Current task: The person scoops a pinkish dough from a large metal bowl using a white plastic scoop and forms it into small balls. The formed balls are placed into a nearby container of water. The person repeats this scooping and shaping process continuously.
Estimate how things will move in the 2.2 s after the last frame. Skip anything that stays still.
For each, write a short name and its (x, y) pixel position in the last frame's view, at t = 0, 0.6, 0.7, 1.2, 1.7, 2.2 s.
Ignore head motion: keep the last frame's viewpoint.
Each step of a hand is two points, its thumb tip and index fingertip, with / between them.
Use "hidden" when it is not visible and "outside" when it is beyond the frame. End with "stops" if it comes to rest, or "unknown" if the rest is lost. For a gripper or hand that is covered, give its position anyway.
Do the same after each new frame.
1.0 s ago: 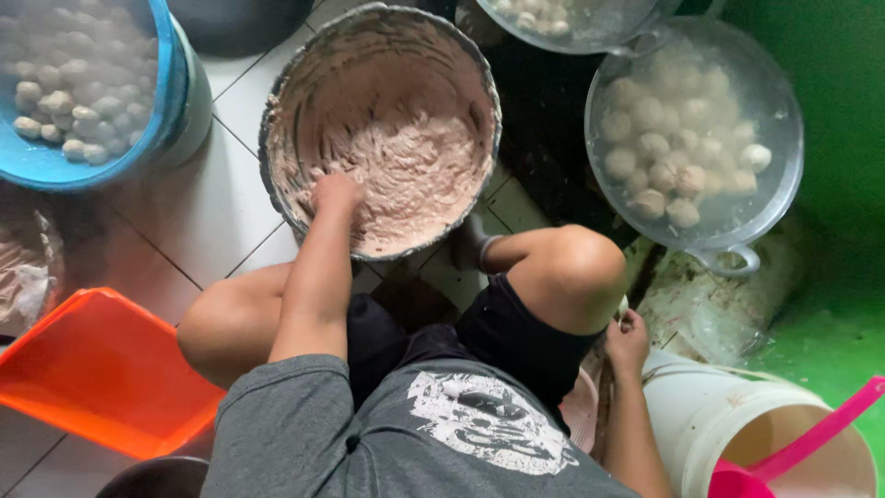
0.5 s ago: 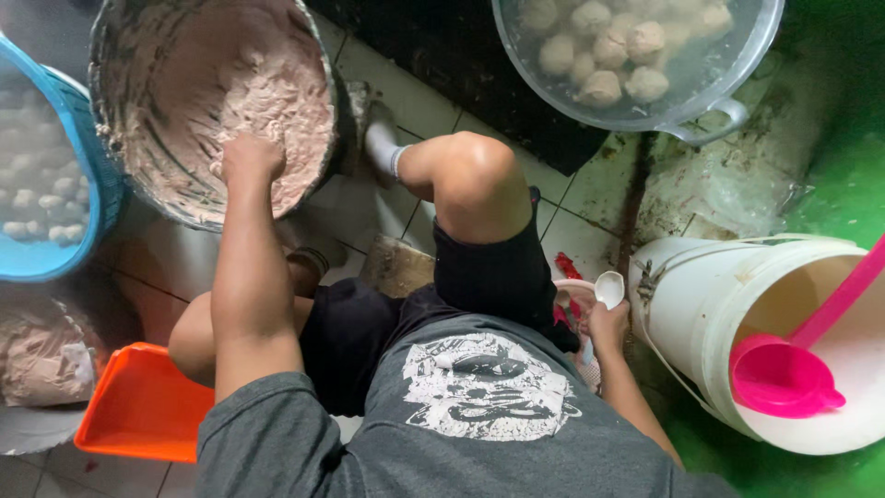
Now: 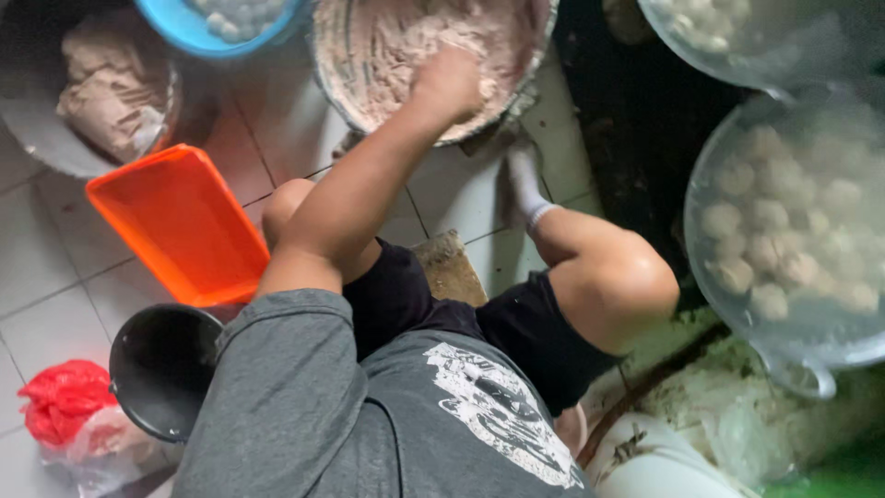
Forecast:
handful of pink dough: (454, 55) (467, 64) (448, 73) (400, 30) (424, 35) outside
left hand: (464, 92)/(460, 80) (485, 100)/(476, 84) (463, 102)/(458, 91) (423, 66)/(407, 58) (433, 72)/(430, 66) (420, 12)/outside
right hand: (569, 367)/(566, 365) (580, 303)/(586, 316) (583, 304)/(590, 318) (570, 294)/(582, 309) (695, 228)/(705, 231) (543, 10)/outside

